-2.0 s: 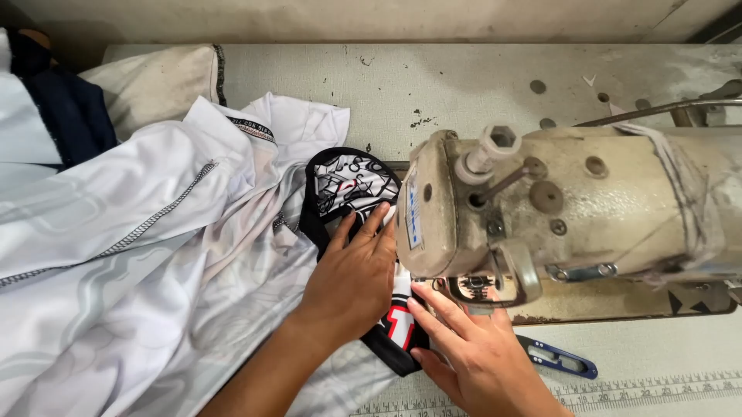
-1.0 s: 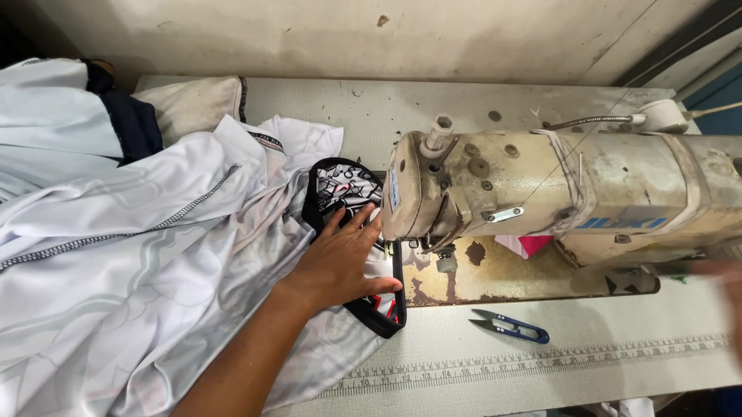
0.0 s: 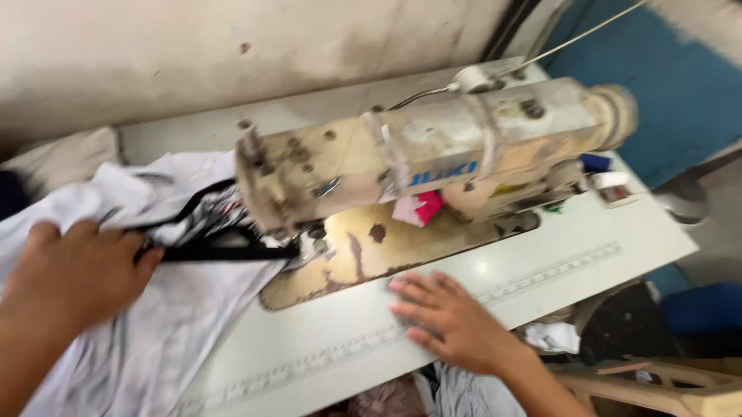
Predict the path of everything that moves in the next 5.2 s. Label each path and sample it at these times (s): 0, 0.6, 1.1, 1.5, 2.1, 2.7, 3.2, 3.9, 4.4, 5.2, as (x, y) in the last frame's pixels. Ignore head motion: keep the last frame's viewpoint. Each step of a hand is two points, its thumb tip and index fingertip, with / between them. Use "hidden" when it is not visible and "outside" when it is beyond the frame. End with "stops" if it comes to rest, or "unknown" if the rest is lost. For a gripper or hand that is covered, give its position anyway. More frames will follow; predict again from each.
white printed jersey with black trim: (145, 261) (90, 334) (115, 324) (121, 306) (125, 274) (89, 251) (160, 349) (174, 339) (163, 307) (151, 236)
left hand: (160, 260)/(139, 258) (318, 359)/(309, 364) (300, 302)/(290, 267) (289, 275)/(283, 241) (273, 218)/(281, 191) (194, 309)/(185, 308) (317, 301)/(307, 272) (304, 315)/(297, 285) (292, 275)/(287, 249) (270, 201)/(286, 180)
right hand: (410, 330)/(393, 306) (325, 374)/(332, 376) (337, 376)/(329, 373) (323, 343)/(312, 342) (301, 284)/(293, 279) (298, 279)/(294, 273) (343, 379)/(325, 377) (357, 401)/(342, 396) (338, 355)/(324, 353) (304, 282)/(292, 276)

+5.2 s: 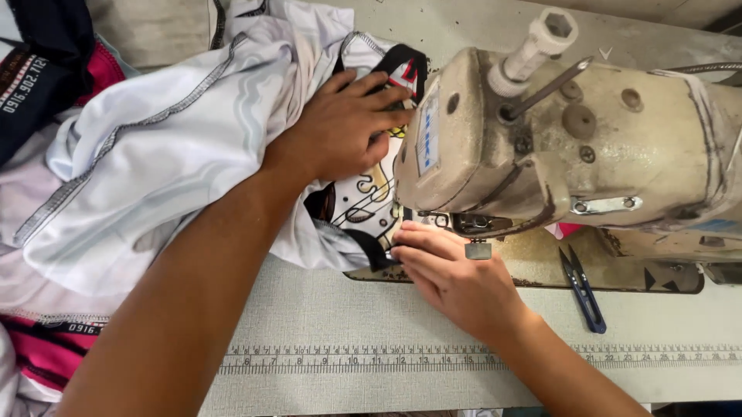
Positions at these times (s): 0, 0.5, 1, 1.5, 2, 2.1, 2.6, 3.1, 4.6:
white printed jersey with black trim: (238, 133) (297, 142) (255, 144) (232, 246) (285, 257) (278, 258) (278, 243) (263, 215) (291, 162)
left hand: (390, 140)/(417, 119) (393, 115)/(425, 75) (346, 168)/(359, 140) outside (415, 359)/(420, 320) (376, 345)/(397, 308) (394, 342)/(406, 320) (391, 298)/(397, 277) (385, 219)/(398, 186)
right hand: (405, 268)/(393, 255) (403, 261)/(397, 258) (396, 262)/(392, 256) (417, 274)/(404, 270) (445, 374)/(425, 371) (457, 368)/(437, 367) (437, 384)/(423, 374) (432, 334)/(420, 323) (407, 332)/(399, 322)

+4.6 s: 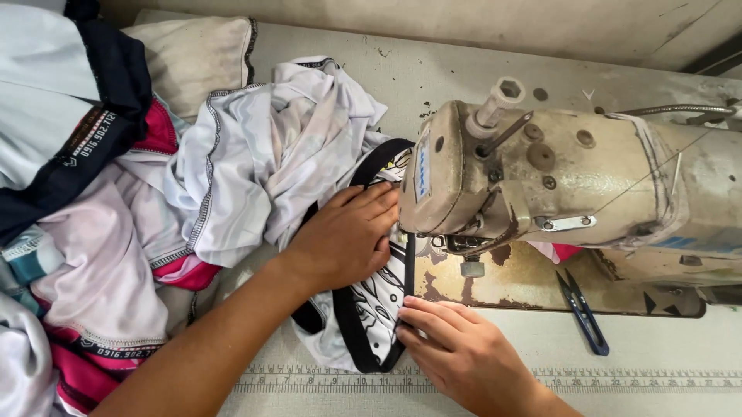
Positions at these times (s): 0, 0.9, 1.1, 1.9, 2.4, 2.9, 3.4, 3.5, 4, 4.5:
white printed jersey with black trim: (301, 191) (298, 156) (293, 184) (316, 260) (315, 227) (313, 185) (324, 179) (322, 174) (324, 224) (320, 218)
left hand: (386, 240)/(398, 211) (312, 195)/(297, 141) (229, 262)/(227, 264) (401, 344)/(402, 301) (395, 302)/(395, 263) (395, 238)/(400, 194) (398, 300)/(393, 276) (376, 318)/(373, 292) (341, 345)/(309, 364) (315, 350)/(343, 300)
right hand: (408, 345)/(400, 335) (411, 288)/(409, 280) (413, 288)/(410, 280) outside (425, 393)/(412, 384) (419, 319)/(407, 310) (420, 284)/(406, 273) (415, 285)/(405, 274) (413, 295)/(409, 283) (460, 303)/(449, 262)

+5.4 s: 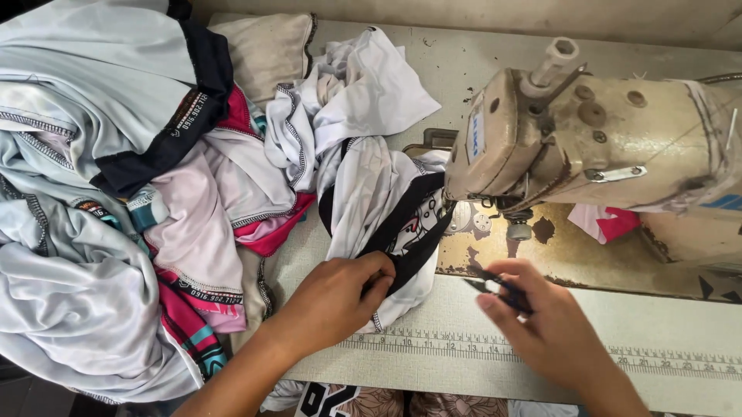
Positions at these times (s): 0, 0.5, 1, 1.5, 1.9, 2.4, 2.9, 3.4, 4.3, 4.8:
blue thread snips: (501, 290) (439, 295) (432, 296) (478, 275) (489, 307) (493, 303) (475, 317) (443, 313) stops
left hand: (385, 281)/(389, 280) (377, 285)/(387, 271) (376, 286)/(389, 281) (384, 286)/(394, 268) (448, 368)/(448, 333) (434, 325)/(430, 307) (414, 317)/(411, 309) (408, 319)/(414, 296) (403, 315)/(405, 301) (401, 317)/(407, 300)
right hand: (487, 301)/(487, 279) (424, 307)/(434, 295) (417, 307)/(427, 297) (459, 286)/(466, 273) (475, 317)/(479, 294) (479, 313)/(485, 292) (458, 326)/(466, 307) (436, 323)/(451, 311) (430, 318)/(445, 310) (428, 317)/(446, 314)

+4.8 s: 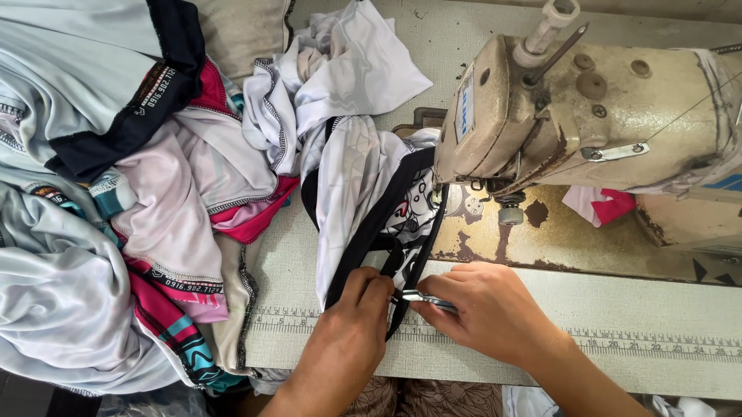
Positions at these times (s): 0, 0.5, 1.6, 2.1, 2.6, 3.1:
white printed jersey with black trim: (359, 164) (361, 170) (364, 189) (355, 158) (359, 124) (363, 128)
blue thread snips: (424, 299) (531, 264) stops
right hand: (413, 306)/(433, 302) (447, 325)/(436, 293) (460, 361)/(448, 349) (448, 326)/(436, 313) (444, 263)/(433, 251) (438, 281)/(429, 269)

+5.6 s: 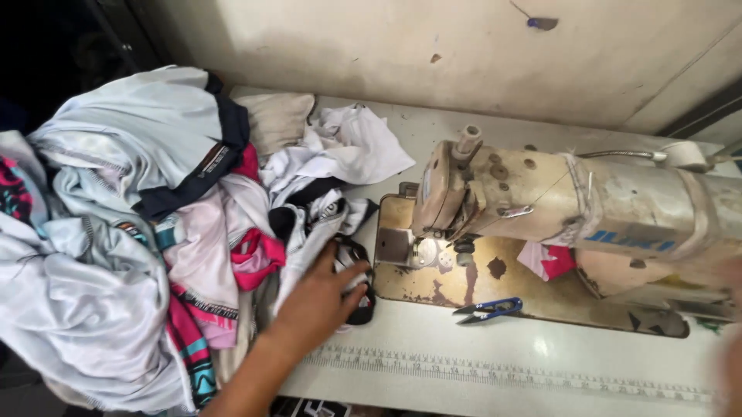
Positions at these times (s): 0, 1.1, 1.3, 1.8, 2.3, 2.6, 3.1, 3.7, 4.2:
white printed jersey with black trim: (325, 208) (324, 238) (322, 238) (323, 242) (329, 263) (286, 273) (306, 302) (328, 316) (330, 306)
left hand: (365, 292)/(368, 267) (358, 359)/(354, 293) (359, 350)/(356, 283) (358, 366)/(369, 314) (320, 352)/(311, 310) (190, 265)/(188, 271) outside (296, 379)/(307, 362) outside
right hand: (617, 356)/(597, 317) (391, 316)/(416, 334) (436, 261)/(459, 278) (473, 312)/(473, 285) (440, 342)/(435, 318) (358, 405)/(352, 383) (545, 339)/(542, 320) (502, 330)/(503, 297) (499, 311)/(506, 307)

